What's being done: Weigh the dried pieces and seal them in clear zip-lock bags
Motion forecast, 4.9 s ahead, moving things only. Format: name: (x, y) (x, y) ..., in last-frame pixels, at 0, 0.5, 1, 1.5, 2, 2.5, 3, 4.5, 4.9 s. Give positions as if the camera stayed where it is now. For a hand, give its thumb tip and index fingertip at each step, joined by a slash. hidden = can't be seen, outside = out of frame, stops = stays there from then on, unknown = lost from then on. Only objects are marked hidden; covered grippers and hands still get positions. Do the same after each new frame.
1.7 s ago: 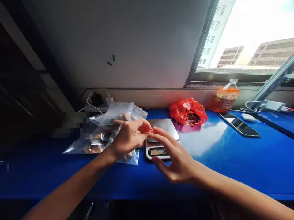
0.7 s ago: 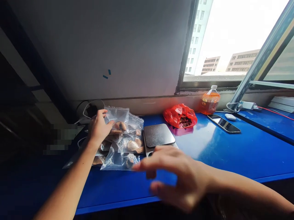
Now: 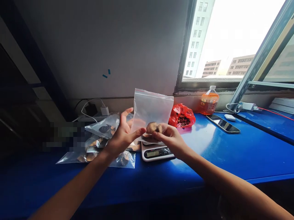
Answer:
clear zip-lock bag: (152, 114) (148, 118) (152, 151) (151, 154) (144, 176) (141, 166) (155, 160) (159, 164) (164, 175)
brown dried pieces: (152, 129) (151, 131) (142, 163) (141, 166) (138, 195) (141, 182) (163, 170) (167, 169) (172, 179)
left hand: (146, 130)/(136, 112) (149, 134)/(148, 137) (141, 162)/(139, 164) (138, 164)/(134, 165) (147, 143)/(147, 124) (144, 137)/(144, 137) (144, 135)/(144, 135) (145, 139)/(147, 141) (150, 144)/(151, 146)
right hand: (154, 134)/(163, 137) (154, 134)/(154, 132) (171, 124)/(164, 131) (167, 136)/(161, 134) (157, 148)/(154, 141) (157, 136)/(156, 127) (162, 131)/(160, 124) (175, 124)/(168, 116) (168, 127)/(159, 123)

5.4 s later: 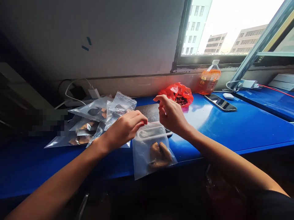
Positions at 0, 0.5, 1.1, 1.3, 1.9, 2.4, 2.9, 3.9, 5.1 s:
clear zip-lock bag: (152, 150) (152, 157) (151, 153) (142, 150) (121, 128) (127, 135) (128, 136) (119, 108) hidden
brown dried pieces: (159, 156) (159, 163) (157, 160) (148, 162) (130, 138) (134, 146) (134, 147) (131, 120) hidden
left hand: (143, 123)/(147, 126) (146, 125)/(148, 129) (148, 130)/(150, 133) (142, 121)/(144, 122) (115, 100)/(114, 103) (123, 106)/(122, 109) (124, 108)/(123, 111) (76, 85)/(87, 98) (129, 113)/(131, 115)
right hand: (162, 112)/(152, 103) (153, 127)/(144, 118) (156, 121)/(149, 118) (151, 120)/(151, 121) (168, 105)/(161, 97) (160, 110)/(151, 112) (158, 113)/(149, 116) (138, 110)/(130, 118) unknown

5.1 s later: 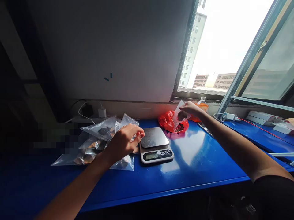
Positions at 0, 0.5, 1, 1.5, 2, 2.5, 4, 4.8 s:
clear zip-lock bag: hidden (184, 102) (183, 111) (172, 113) (154, 127) (152, 134) (169, 188) (169, 178)
left hand: (141, 134)/(142, 136) (143, 138)/(143, 140) (143, 140)/(145, 142) (149, 144)/(152, 137) (136, 124)/(134, 124) (140, 129)/(138, 130) (153, 155)/(148, 162) (150, 149)/(146, 158)

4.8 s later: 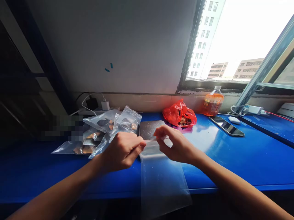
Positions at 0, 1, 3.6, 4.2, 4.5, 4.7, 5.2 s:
clear zip-lock bag: (163, 179) (168, 153) (204, 154) (203, 139) stops
clear zip-lock bag: (128, 120) (128, 120) (128, 120) (130, 102) (135, 128) (131, 129) (130, 138)
dark dried slices: hidden hidden hidden (126, 110) (121, 131) (120, 132) (124, 140)
left hand: (144, 144)/(139, 153) (148, 130)/(147, 140) (110, 192)/(124, 169) (123, 104)/(127, 100) (127, 118)/(135, 119) (128, 119)/(133, 123) (131, 128)/(135, 133)
right hand: (160, 142)/(156, 139) (183, 133)/(180, 133) (205, 138)/(189, 141) (196, 160)/(190, 144) (161, 118)/(156, 119) (147, 119)/(144, 119) (144, 131)/(146, 125)

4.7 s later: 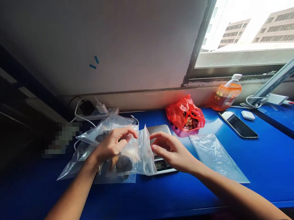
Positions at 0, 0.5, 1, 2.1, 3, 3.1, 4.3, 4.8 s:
clear zip-lock bag: (133, 154) (133, 162) (132, 164) (145, 177) (141, 178) (142, 172) (223, 121) (226, 120)
dark dried slices: (121, 163) (127, 168) (126, 172) hidden hidden hidden (226, 140) (230, 133)
left hand: (128, 139)/(135, 141) (133, 149)/(138, 152) (130, 151)/(132, 157) (144, 159)/(150, 162) (142, 156)/(145, 156) (145, 159)/(144, 159) (207, 89)/(199, 99) (187, 121)/(191, 114)
right hand: (150, 146)/(146, 141) (148, 154)/(149, 143) (147, 160)/(149, 146) (156, 156)/(157, 155) (153, 163)/(152, 165) (152, 166)/(152, 169) (231, 144)/(225, 135) (239, 131)/(237, 129)

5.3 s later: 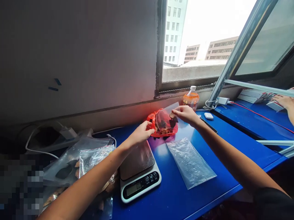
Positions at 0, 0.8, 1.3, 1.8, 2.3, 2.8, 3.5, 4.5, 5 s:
clear zip-lock bag: (170, 116) (154, 145) (145, 169) (141, 190) (150, 190) (132, 193) (142, 214) (131, 196) (130, 191)
left hand: (155, 130)/(156, 127) (128, 163)/(134, 154) (123, 171)/(128, 167) (127, 179)/(125, 189) (130, 177)/(125, 188) (117, 167)/(116, 174) (129, 182)/(129, 190) (112, 173)/(117, 176) (110, 170)/(113, 172)
right hand: (173, 111)/(176, 116) (167, 134)/(164, 131) (159, 154)/(157, 150) (146, 162)/(142, 151) (148, 155)/(147, 144) (149, 158)/(146, 149) (134, 180)/(128, 180) (147, 160)/(143, 152) (151, 156)/(146, 146)

